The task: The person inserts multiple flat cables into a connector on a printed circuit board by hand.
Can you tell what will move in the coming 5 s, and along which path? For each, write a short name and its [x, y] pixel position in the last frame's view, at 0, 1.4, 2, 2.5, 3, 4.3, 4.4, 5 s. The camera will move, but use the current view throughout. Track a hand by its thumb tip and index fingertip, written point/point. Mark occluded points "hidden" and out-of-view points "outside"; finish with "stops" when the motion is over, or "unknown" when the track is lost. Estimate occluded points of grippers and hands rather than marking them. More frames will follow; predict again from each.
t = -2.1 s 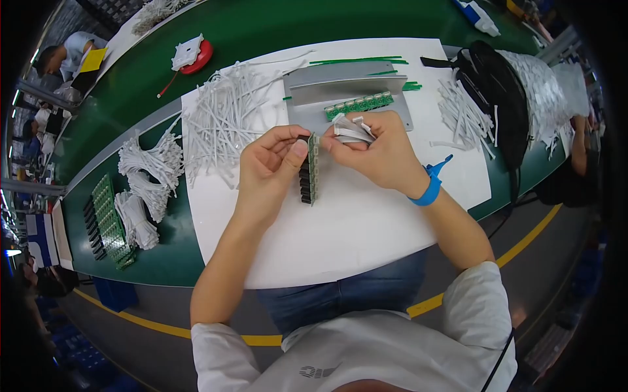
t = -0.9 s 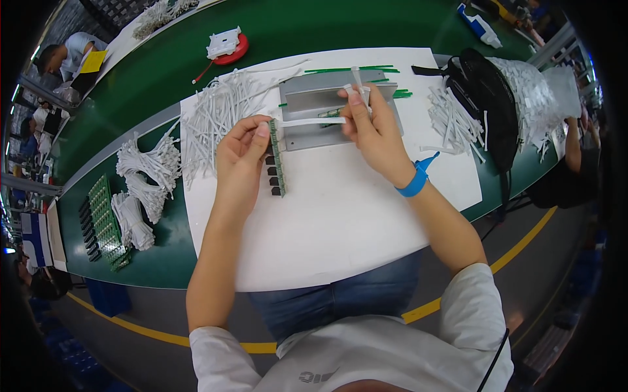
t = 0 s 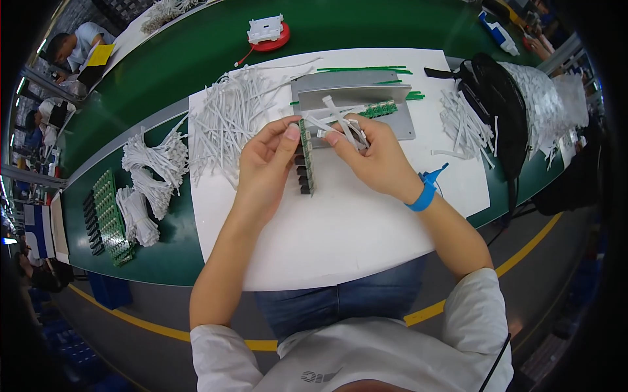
green circuit board strip with black connectors: [305, 157] [320, 167] [323, 164] [326, 172] [306, 156] [312, 158] [313, 160] [304, 157]
bunch of white flat cables: [350, 129] [359, 141] [360, 135] [364, 136] [360, 112] [351, 140] [351, 140] [346, 148]
white flat cable: [327, 126] [341, 135] [345, 126] [347, 129] [326, 117] [336, 116] [337, 116] [341, 121]
white flat cable: hidden [355, 120] [350, 116] [354, 121] [331, 132] [339, 124] [340, 124] [332, 134]
left hand: [294, 127]/[302, 124] [312, 147]/[313, 141] [315, 148]/[315, 142] [315, 155]/[320, 147] [302, 139]/[300, 131] [304, 137]/[305, 133] [304, 138]/[306, 132] [297, 134]/[302, 125]
right hand: [330, 137]/[333, 140] [333, 148]/[335, 146] [337, 148]/[337, 146] [339, 154]/[344, 155] [352, 123]/[351, 125] [330, 145]/[332, 147] [329, 147]/[331, 148] [327, 155]/[330, 153]

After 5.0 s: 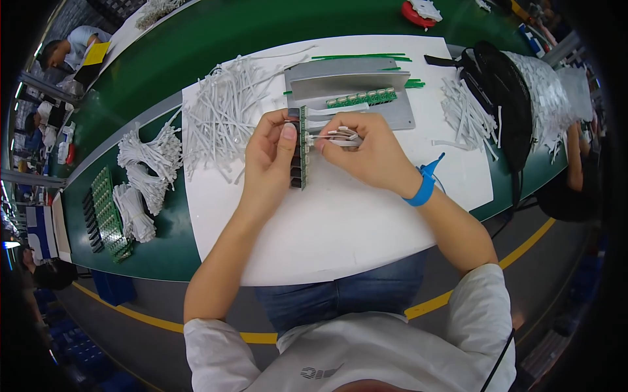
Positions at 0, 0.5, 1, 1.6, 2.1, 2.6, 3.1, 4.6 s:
green circuit board strip with black connectors: [299, 148] [308, 150] [310, 152] [313, 155] [312, 156] [315, 161] [320, 161] [282, 133]
bunch of white flat cables: [342, 138] [350, 131] [349, 132] [350, 133] [350, 138] [353, 141] [356, 140] [387, 81]
white flat cable: [338, 110] [343, 108] [343, 112] [344, 113] [348, 114] [353, 118] [352, 118] [296, 79]
white flat cable: [328, 123] [329, 120] [334, 119] [343, 116] [344, 117] [345, 121] [347, 121] [304, 87]
left hand: [291, 124]/[297, 114] [299, 129]/[304, 120] [300, 134]/[304, 127] [303, 137]/[308, 130] [302, 142]/[305, 131] [309, 145]/[313, 135] [311, 145]/[314, 136] [262, 117]/[268, 112]
right hand: [323, 146]/[326, 143] [325, 142]/[327, 138] [330, 146]/[326, 141] [332, 150]/[330, 146] [328, 152]/[328, 147] [337, 154]/[333, 151] [334, 152]/[333, 149] [378, 89]/[371, 96]

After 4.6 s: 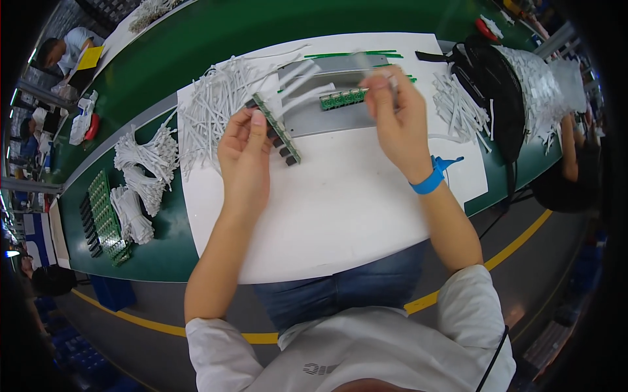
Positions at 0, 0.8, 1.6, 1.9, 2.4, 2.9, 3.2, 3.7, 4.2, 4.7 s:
green circuit board strip with black connectors: [276, 130] [287, 137] [299, 135] [305, 139] [302, 138] [305, 139] [306, 140] stops
bunch of white flat cables: [378, 76] [343, 132] [343, 134] [344, 133] [344, 131] stops
white flat cable: [289, 77] [316, 89] [335, 96] [341, 102] [328, 95] [328, 92] [329, 95] [332, 94] [331, 97] [335, 101]
white flat cable: [296, 84] [319, 99] [336, 107] [342, 111] [331, 107] [332, 103] [333, 105] [335, 106] [335, 108] [337, 112]
white flat cable: [312, 94] [325, 113] [325, 120] [328, 125] [330, 116] [334, 113] [335, 114] stops
left hand: [256, 115]/[262, 110] [267, 117]/[282, 113] [293, 127]/[294, 111] [303, 134]/[298, 116] [296, 130]/[294, 115] [297, 131]/[296, 118] [298, 132]/[296, 118] [298, 131]/[298, 119] stops
right hand: [369, 84]/[363, 91] [318, 141]/[314, 139] [320, 139]/[318, 137] [323, 143]/[322, 140] [323, 142]/[319, 139] [322, 141]/[320, 139] [323, 141]/[322, 139] [324, 141]/[322, 139] [324, 145]/[324, 142] [328, 146]/[327, 144]

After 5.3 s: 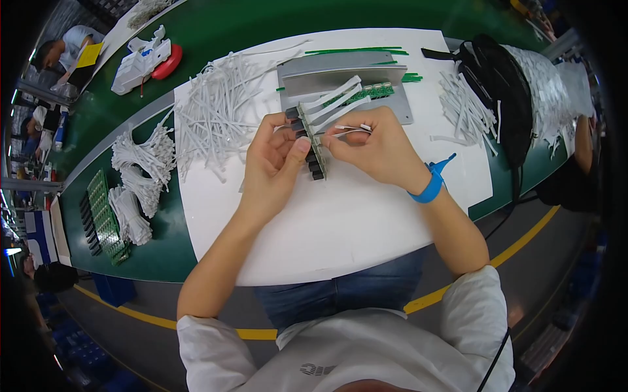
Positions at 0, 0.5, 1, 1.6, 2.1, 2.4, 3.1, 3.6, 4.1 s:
green circuit board strip with black connectors: [309, 142] [309, 142] [310, 147] [259, 116] [287, 130] [294, 121] [306, 126] [309, 129] [306, 131]
bunch of white flat cables: [352, 130] [355, 135] [355, 135] [364, 107] [341, 130] [343, 123] [350, 132] [351, 135] [349, 138]
white flat cable: [331, 94] [340, 98] [342, 101] [262, 67] [306, 77] [308, 71] [339, 82] stops
white flat cable: [335, 103] [344, 108] [345, 111] [271, 74] [312, 89] [317, 81] [343, 93] stops
white flat cable: [341, 112] [346, 115] [336, 124] [281, 74] [317, 99] [322, 91] [345, 106] stops
white flat cable: hidden hidden hidden [295, 83] [327, 110] [332, 100] [346, 116] [351, 126] [349, 128]
left hand: [307, 140]/[300, 122] [303, 144]/[300, 126] [303, 148]/[302, 129] [253, 113]/[250, 102] [272, 120]/[276, 107] [297, 132]/[279, 102] [304, 136]/[297, 109] [303, 139]/[298, 113] [302, 141]/[295, 114]
right hand: [329, 145]/[328, 140] [331, 149]/[329, 142] [332, 152]/[330, 147] [344, 112]/[343, 115] [323, 132]/[311, 133] [329, 130]/[333, 131] [327, 139]/[326, 137] [329, 144]/[327, 141] [325, 146]/[324, 144]

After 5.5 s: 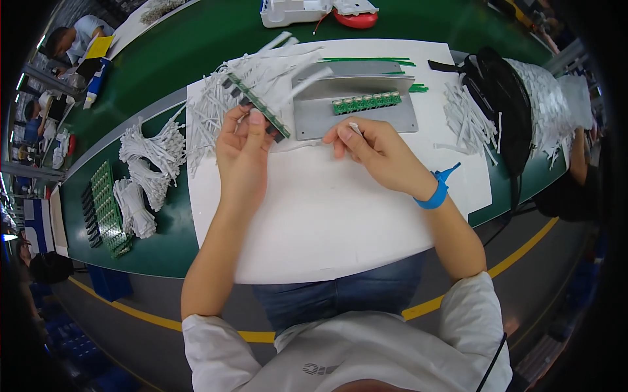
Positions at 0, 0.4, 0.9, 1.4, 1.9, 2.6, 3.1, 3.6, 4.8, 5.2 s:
green circuit board strip with black connectors: [257, 107] [287, 114] [301, 120] [310, 124] [310, 124] [313, 125] [313, 126] [316, 129] [315, 127] [320, 129]
bunch of white flat cables: [355, 129] [352, 151] [352, 146] [350, 143] [353, 143] [355, 147] [355, 151] [358, 151] stops
white flat cable: [263, 52] [303, 64] [326, 74] [336, 79] [337, 78] [346, 82] [346, 84] [351, 89] [344, 83] [348, 87]
white flat cable: [274, 60] [311, 73] [329, 85] [339, 91] [340, 89] [348, 95] stops
white flat cable: [286, 71] [319, 82] [335, 96] [343, 101] [344, 100] [351, 107] stops
white flat cable: [296, 76] [328, 95] [341, 109] [349, 115] [349, 114] [355, 119] [355, 122] [359, 128] [357, 121] [361, 128]
white flat cable: [304, 86] [332, 109] [343, 123] [351, 129] [351, 130] [356, 138] [355, 140] [358, 144] [359, 138] [362, 142]
left hand: [253, 112]/[255, 105] [281, 120]/[282, 112] [293, 127]/[296, 118] [309, 139]/[306, 119] [310, 141]/[305, 119] [312, 147]/[311, 127] [311, 151]/[312, 131] [312, 153]/[312, 139] [313, 149]/[312, 137] [318, 153]/[315, 141]
right hand: [342, 132]/[331, 140] [339, 131]/[325, 155] [332, 147]/[326, 150] [330, 151]/[327, 138] [332, 150]/[329, 140] [334, 152]/[333, 150] [332, 154]/[331, 152] [337, 157]/[338, 151] [334, 152]/[338, 149] [335, 154]/[338, 144]

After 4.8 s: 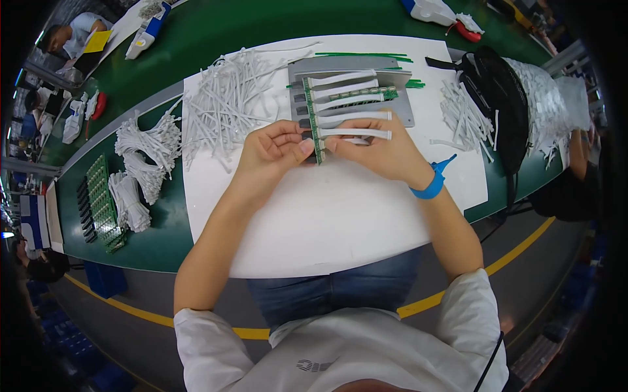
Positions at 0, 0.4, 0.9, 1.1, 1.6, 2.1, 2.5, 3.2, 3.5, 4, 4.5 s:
green circuit board strip with black connectors: [312, 121] [317, 123] [312, 117] [295, 101] [276, 91] [295, 101] [309, 111] [311, 118] [313, 121] [315, 125] [317, 114]
bunch of white flat cables: [356, 141] [359, 143] [355, 138] [360, 121] hidden hidden hidden hidden hidden hidden hidden
white flat cable: [342, 77] [346, 81] [339, 72] [319, 61] [293, 36] [313, 60] [334, 64] [339, 73] [345, 77] [350, 80] [345, 72]
white flat cable: [345, 89] [348, 92] [342, 84] [329, 69] [303, 54] [324, 66] [338, 76] [343, 84] [348, 89] [353, 92] [348, 82]
white flat cable: [348, 100] [351, 104] [347, 95] [335, 80] [318, 69] [328, 74] [344, 87] [346, 96] [351, 100] [357, 104] [352, 94]
white flat cable: [354, 116] [359, 122] [353, 110] [341, 94] [325, 84] [336, 86] [350, 102] [353, 110] [357, 119] [362, 124] [357, 110]
white flat cable: [356, 132] [360, 136] [355, 126] [345, 110] [324, 95] [340, 101] [353, 118] [355, 125] [358, 134] [362, 140] [361, 127]
left hand: [310, 142]/[309, 130] [315, 147]/[312, 135] [313, 141]/[311, 129] [299, 127]/[290, 114] [279, 111]/[277, 100] [297, 123]/[297, 112] [311, 134]/[309, 122] [313, 141]/[311, 128] [314, 148]/[310, 133] [316, 150]/[314, 136] [317, 152]/[318, 139]
right hand: [331, 145]/[336, 143] [333, 148]/[335, 138] [332, 144]/[330, 135] [348, 141]/[337, 120] [359, 151]/[364, 142] [338, 143]/[335, 140] [335, 148]/[336, 143] [338, 157]/[339, 153] [341, 161]/[336, 155] [342, 165]/[339, 156] [342, 155]/[339, 150]

